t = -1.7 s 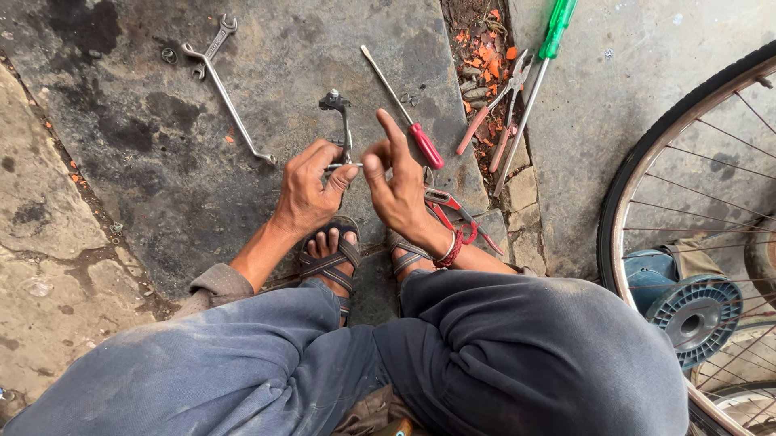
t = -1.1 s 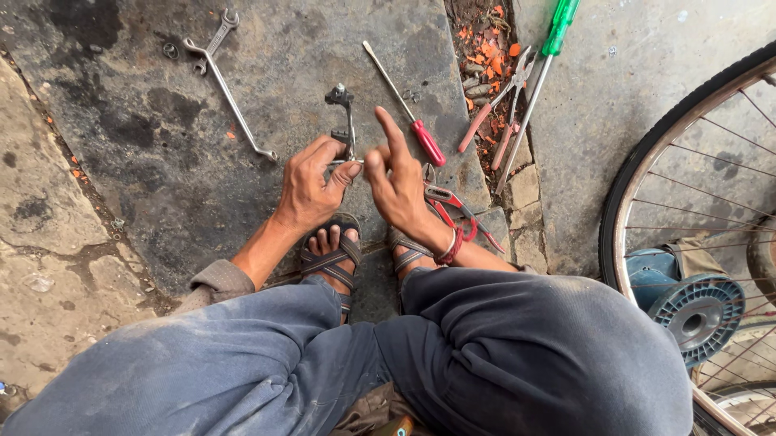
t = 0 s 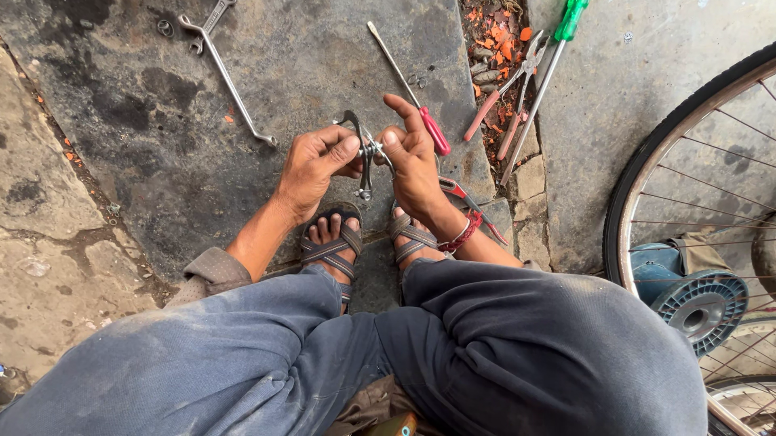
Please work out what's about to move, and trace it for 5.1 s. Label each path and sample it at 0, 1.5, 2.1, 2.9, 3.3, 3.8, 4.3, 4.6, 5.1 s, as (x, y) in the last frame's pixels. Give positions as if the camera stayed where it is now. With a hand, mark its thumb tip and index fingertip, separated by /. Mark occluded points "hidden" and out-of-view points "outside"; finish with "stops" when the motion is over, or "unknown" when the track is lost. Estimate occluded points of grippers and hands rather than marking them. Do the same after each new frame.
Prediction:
metal bicycle brake caliper with center bolt: (366, 151) (351, 173) (329, 163) (312, 164) (306, 173) (308, 174) (306, 176) (308, 178) (312, 186)
left hand: (353, 139)/(363, 150) (322, 171)/(348, 163) (327, 177)/(333, 150) (321, 181)/(321, 163) (316, 190)/(316, 172) (299, 163)/(315, 169) (305, 187)/(310, 170) (308, 192)/(315, 176) (310, 198)/(318, 182)
right hand: (382, 134)/(387, 99) (368, 161)/(375, 125) (346, 152)/(354, 120) (325, 166)/(334, 130) (321, 174)/(330, 147) (323, 174)/(330, 153) (317, 179)/(317, 172) (318, 182)/(317, 174) (321, 188)/(321, 180)

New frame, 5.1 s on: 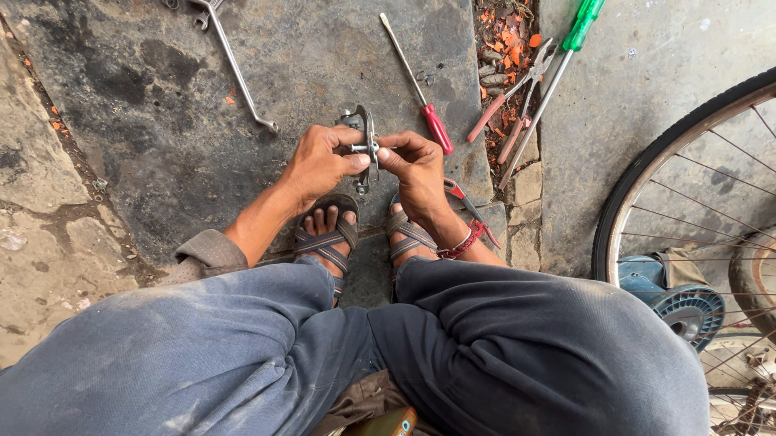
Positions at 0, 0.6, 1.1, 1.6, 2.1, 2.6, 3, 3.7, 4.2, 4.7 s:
left hand: (366, 161)/(375, 144) (378, 162)/(380, 151) (378, 169)/(380, 156) (381, 164)/(381, 159) (388, 159)/(385, 152) (387, 166)/(382, 160) (380, 166)/(379, 162) (383, 157)/(380, 158) (380, 158)/(375, 161) (378, 162)/(371, 164)
right hand: (377, 151)/(377, 142) (388, 151)/(380, 145) (385, 156)/(387, 146) (389, 156)/(395, 154) (398, 151)/(393, 157) (401, 154)/(396, 157) (390, 166)/(395, 153) (394, 152)/(391, 155) (391, 157)/(393, 152) (391, 164)/(393, 154)

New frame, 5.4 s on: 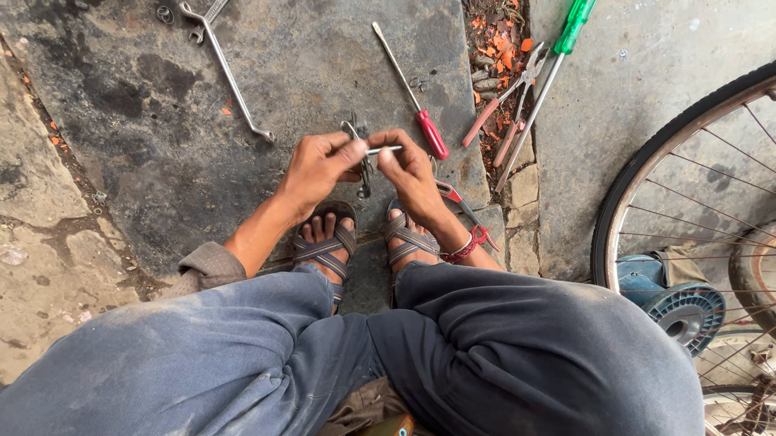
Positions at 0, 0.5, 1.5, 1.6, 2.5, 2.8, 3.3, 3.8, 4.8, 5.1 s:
metal bicycle brake caliper with center bolt: (363, 154) (388, 159) (396, 140) (398, 128) (397, 123) (396, 130) (395, 134) (392, 133) (370, 142) (373, 139)
left hand: (360, 145)/(368, 154) (363, 147)/(362, 96) (352, 141)/(355, 111) (379, 171)/(379, 121) (395, 147)/(395, 105) (398, 157)/(399, 110) (397, 164)/(397, 115) (390, 161)/(392, 115) (372, 167)/(374, 128) (376, 168)/(376, 123)
right hand: (379, 155)/(374, 145) (408, 135)/(395, 150) (420, 121)/(405, 133) (428, 114)/(411, 122) (405, 126)/(415, 113) (402, 134)/(414, 114) (400, 141)/(412, 117) (394, 143)/(407, 116) (378, 155)/(374, 158) (371, 155)/(370, 148)

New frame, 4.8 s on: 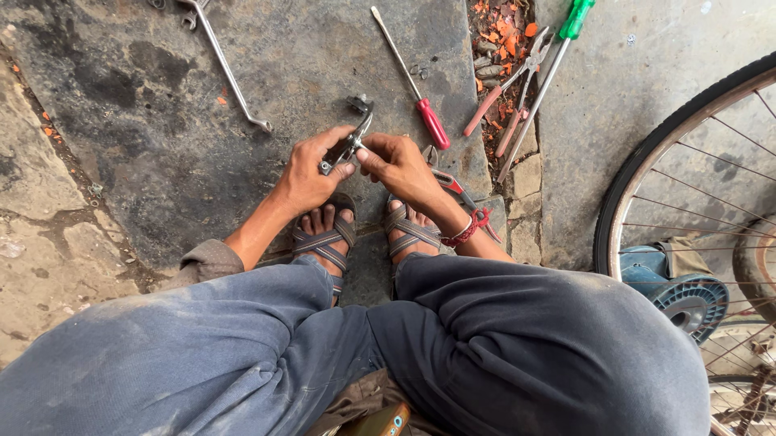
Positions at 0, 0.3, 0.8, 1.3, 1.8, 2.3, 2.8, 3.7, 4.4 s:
metal bicycle brake caliper with center bolt: (352, 142) (354, 139) (353, 102) (352, 99) (350, 98) (349, 111) (335, 117) (341, 122) (327, 123)
left hand: (354, 167)/(355, 127) (357, 168)/(357, 123) (349, 157)/(337, 96) (319, 125)/(332, 103) (319, 120)/(324, 104) (335, 140)/(336, 117) (320, 83)/(329, 79) (316, 142)/(313, 77) (330, 125)/(337, 102)
right hand: (359, 154)/(356, 157) (352, 155)/(352, 148) (349, 113)/(352, 114) (345, 114)/(351, 112) (345, 108)/(351, 101) (346, 116)/(352, 101) (333, 130)/(332, 109) (344, 135)/(342, 118) (340, 132)/(347, 119)

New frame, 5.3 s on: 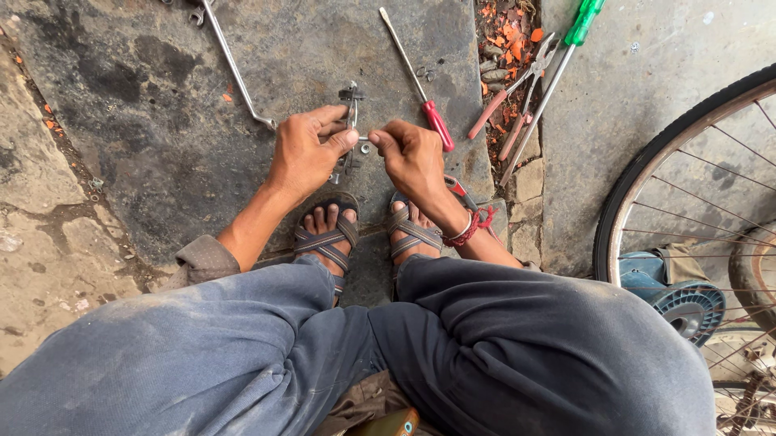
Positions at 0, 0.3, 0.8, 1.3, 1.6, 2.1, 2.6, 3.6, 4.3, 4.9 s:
metal bicycle brake caliper with center bolt: (352, 132) (356, 132) (326, 122) (286, 105) (332, 126) (338, 136) (337, 145) (360, 144) (361, 134) (346, 129)
left hand: (355, 135)/(349, 108) (363, 143)/(362, 119) (337, 123)/(338, 111) (271, 85)/(289, 82) (337, 139)/(336, 132) (345, 148)/(335, 109) (341, 146)/(345, 134) (352, 156)/(357, 117) (352, 153)/(357, 163) (352, 137)/(353, 144)
right hand: (374, 133)/(382, 139) (379, 133)/(383, 137) (415, 95)/(412, 87) (394, 141)/(398, 121) (368, 145)/(352, 114) (374, 155)/(361, 142) (362, 151)/(348, 139) (378, 143)/(374, 140) (387, 138)/(380, 135) (382, 148)/(385, 118)

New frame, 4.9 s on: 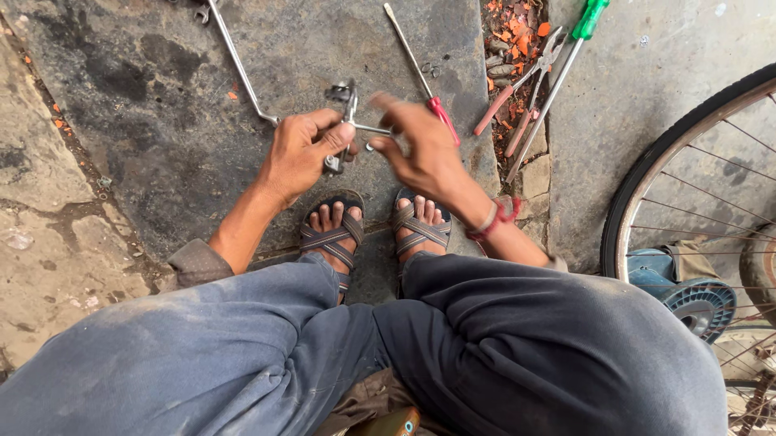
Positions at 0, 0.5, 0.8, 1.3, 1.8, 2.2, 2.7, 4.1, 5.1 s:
metal bicycle brake caliper with center bolt: (347, 124) (332, 108) (333, 113) (323, 85) (332, 89) (319, 89) (358, 181) (329, 121) (314, 99)
red-handled water pump pliers: hidden (455, 187) (455, 187) (402, 161) (402, 157) (389, 155) (435, 167) (383, 152) (459, 165)
left hand: (353, 131)/(354, 138) (345, 118)/(342, 122) (346, 128)/(344, 115) (345, 116)/(325, 97) (350, 124)/(334, 102) (334, 105)/(328, 101) (350, 172)/(347, 186) (330, 101)/(337, 114) (326, 111)/(328, 107)
right hand: (383, 142)/(386, 112) (464, 225)/(467, 174) (474, 245)/(477, 186) (410, 206)/(395, 172) (404, 199)/(398, 161) (389, 215)/(378, 172) (460, 122)/(427, 135) (383, 202)/(390, 144) (446, 198)/(478, 171)

